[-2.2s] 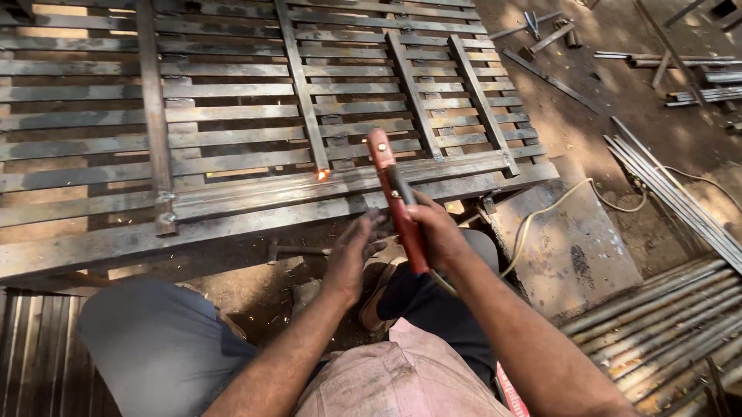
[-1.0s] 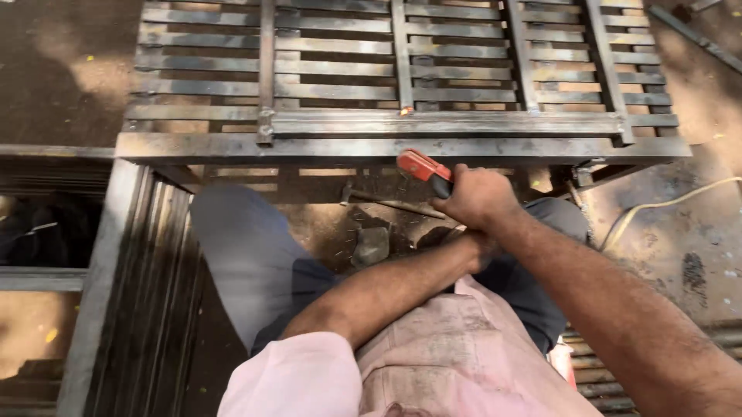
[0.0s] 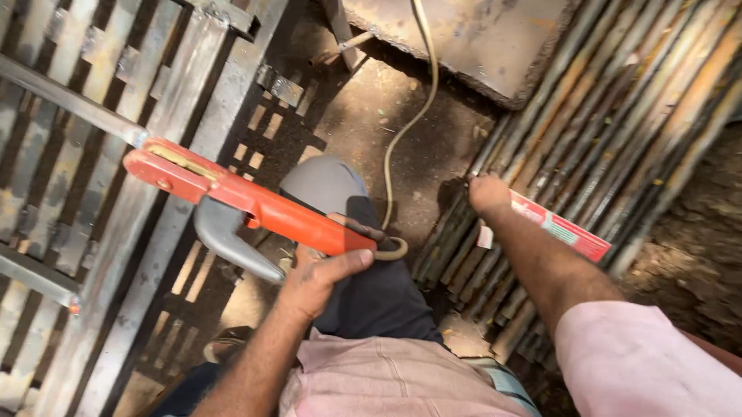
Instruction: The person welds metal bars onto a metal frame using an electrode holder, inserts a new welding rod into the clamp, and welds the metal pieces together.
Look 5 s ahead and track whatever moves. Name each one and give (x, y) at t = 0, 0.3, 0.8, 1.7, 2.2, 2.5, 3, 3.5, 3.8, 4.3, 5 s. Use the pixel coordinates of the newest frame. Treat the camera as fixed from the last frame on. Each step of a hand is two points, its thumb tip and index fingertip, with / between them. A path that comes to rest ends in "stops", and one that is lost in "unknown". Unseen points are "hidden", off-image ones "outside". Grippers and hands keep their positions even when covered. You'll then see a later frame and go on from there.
red electrode holder: (249, 200) (313, 217) (418, 209) (439, 306) (562, 298) (536, 339) (509, 322) (504, 317) (504, 317) (515, 263) (372, 235)
welding rod: hidden hidden (509, 174) (449, 251) (417, 104) (456, 203) (412, 208) (425, 197) (431, 200) (354, 148) (235, 194)
left hand: (365, 259)/(364, 236) (416, 284)/(414, 261) (481, 298)/(478, 273) (508, 339)/(505, 309) (416, 188)/(445, 172) (387, 218)/(446, 204) (449, 244)/(447, 243) (454, 229)/(452, 233) (454, 235)/(452, 238) (378, 160)/(351, 156) (324, 308)/(338, 252)
right hand: (472, 190)/(475, 187) (514, 208)/(514, 210) (536, 135)/(544, 130) (425, 364)/(486, 263) (559, 310)/(547, 283) (548, 352)/(525, 342) (524, 324)/(503, 329) (521, 319)/(498, 325) (522, 319)/(497, 324) (557, 305)/(510, 249) (395, 274)/(383, 191)

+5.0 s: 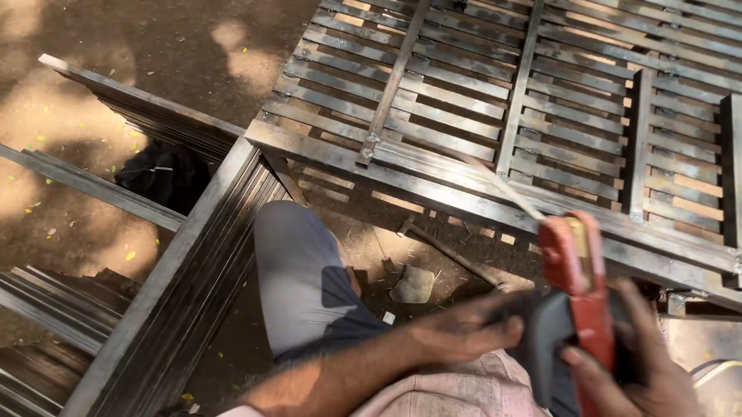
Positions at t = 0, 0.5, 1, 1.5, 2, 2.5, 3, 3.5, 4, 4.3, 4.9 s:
red electrode holder: (583, 307) (544, 281) (542, 273) (576, 309) (558, 291) (534, 282) (534, 282) (531, 280) stops
welding rod: (501, 185) (470, 168) (458, 161) (490, 182) (483, 163) (459, 165) stops
left hand: (532, 325)/(551, 293) (515, 346)/(537, 325) (514, 325)/(524, 319) (533, 321)/(535, 293) (535, 352)/(553, 327) (517, 345)/(529, 325) (518, 343)/(530, 326) (515, 338)/(526, 322) stops
right hand: (578, 354)/(631, 286) (532, 320)/(568, 249) (527, 301)/(559, 230) (593, 294)/(586, 275) (543, 325)/(581, 263) (521, 317)/(551, 251) (516, 315)/(549, 247) (517, 312)/(550, 251) (514, 312)/(547, 249) (515, 313)/(549, 250) (512, 313)/(544, 245)

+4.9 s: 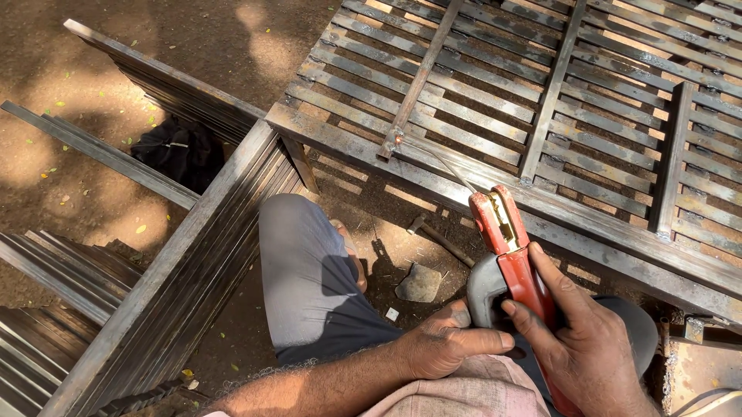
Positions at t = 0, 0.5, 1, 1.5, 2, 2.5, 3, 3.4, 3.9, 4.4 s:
left hand: (504, 338)/(517, 317) (502, 338)/(517, 318) (502, 334)/(516, 317) (502, 334)/(516, 319) (498, 330)/(511, 314) (500, 334)/(517, 309) (499, 334)/(516, 308) (498, 330)/(514, 311) (498, 323)/(512, 308) (498, 325)/(515, 302)
right hand: (503, 312)/(534, 241) (502, 310)/(532, 241) (504, 309)/(532, 243) (504, 308)/(534, 244) (498, 304)/(528, 238) (503, 308)/(532, 244) (497, 306)/(528, 238) (500, 305)/(530, 240) (497, 302)/(526, 237) (495, 298)/(528, 237)

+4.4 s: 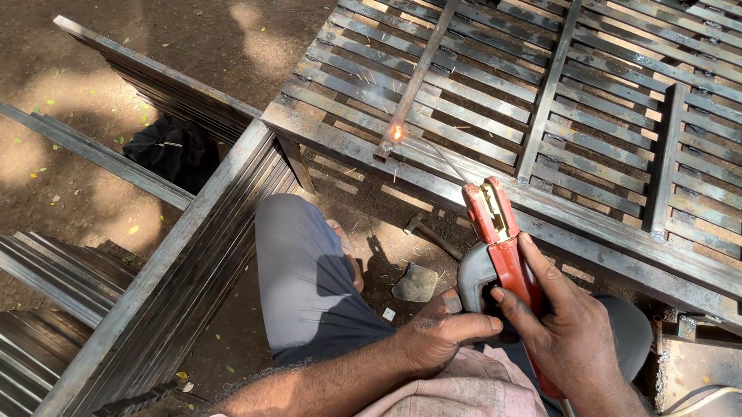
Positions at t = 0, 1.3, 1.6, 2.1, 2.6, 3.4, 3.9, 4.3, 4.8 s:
welding rod: (438, 152) (434, 150) (434, 150) (430, 164) stops
left hand: (494, 324)/(511, 300) (489, 317)/(508, 297) (488, 319)/(506, 301) (487, 341)/(498, 333) (488, 339)/(499, 320) (486, 340)/(494, 325) (486, 338)/(494, 320) (486, 338)/(496, 318) (487, 331)/(504, 308)
right hand: (491, 297)/(523, 235) (489, 294)/(518, 230) (490, 294)/(518, 232) (492, 314)/(520, 241) (486, 309)/(514, 237) (487, 312)/(516, 242) (483, 307)/(513, 237) stops

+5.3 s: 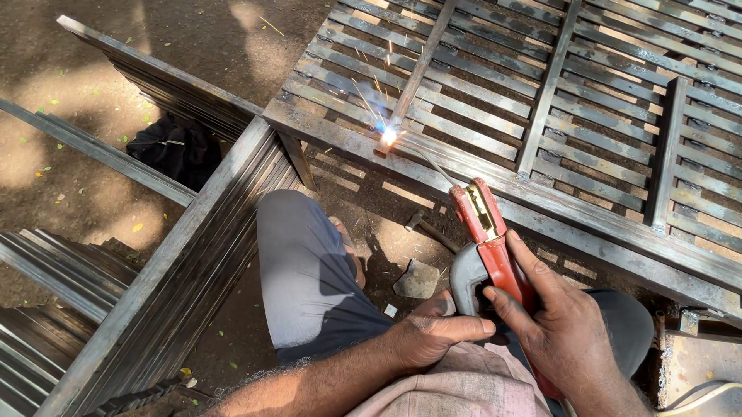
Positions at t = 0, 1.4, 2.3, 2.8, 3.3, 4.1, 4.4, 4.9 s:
red electrode holder: (499, 262) (500, 257) (496, 257) (495, 255) (494, 254) (630, 371) (614, 363) outside
welding rod: (427, 158) (435, 151) (430, 151) (433, 150) (431, 150) (615, 220) (589, 222) (701, 266)
left hand: (486, 327)/(505, 300) (485, 320)/(504, 293) (483, 316)/(500, 294) (480, 315)/(502, 292) (480, 313)/(498, 297) (584, 415)/(585, 381) (578, 413)/(577, 387) outside
right hand: (485, 297)/(511, 228) (487, 293)/(513, 229) (483, 291)/(509, 228) (483, 290)/(511, 227) (482, 289)/(508, 228) (596, 388)/(672, 357) (587, 386)/(647, 350) outside

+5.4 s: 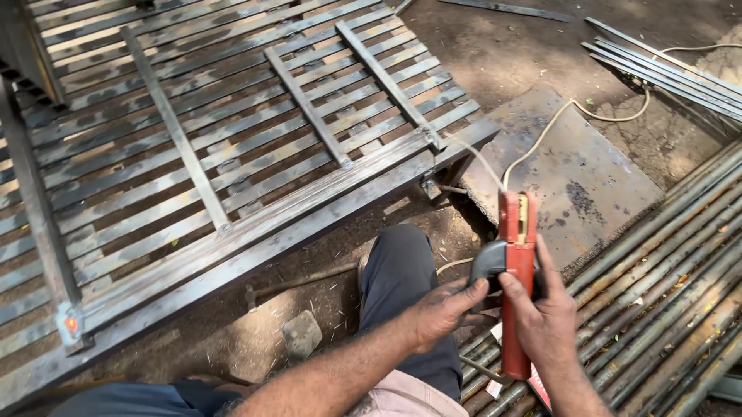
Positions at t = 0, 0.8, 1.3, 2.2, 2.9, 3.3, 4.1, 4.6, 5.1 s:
red electrode holder: (517, 276) (511, 270) (509, 270) (512, 277) (482, 255) (510, 285) (507, 283) (511, 294) (510, 284)
welding rod: (478, 154) (471, 155) (467, 157) (478, 161) (440, 167) (481, 163) (473, 168) (480, 179) (481, 166)
left hand: (481, 279)/(497, 281) (478, 273)/(495, 278) (476, 272)/(491, 276) (481, 278)/(483, 276) (478, 298)/(486, 291) (475, 291)/(486, 297) (470, 280)/(478, 305) (477, 288)/(487, 294) (471, 272)/(491, 294)
right hand: (508, 280)/(541, 238) (499, 274)/(530, 233) (497, 273)/(525, 233) (516, 272)/(532, 244) (482, 287)/(506, 244) (509, 283)/(532, 256) (505, 280)/(527, 254) (530, 278)/(520, 269) (502, 289)/(531, 257)

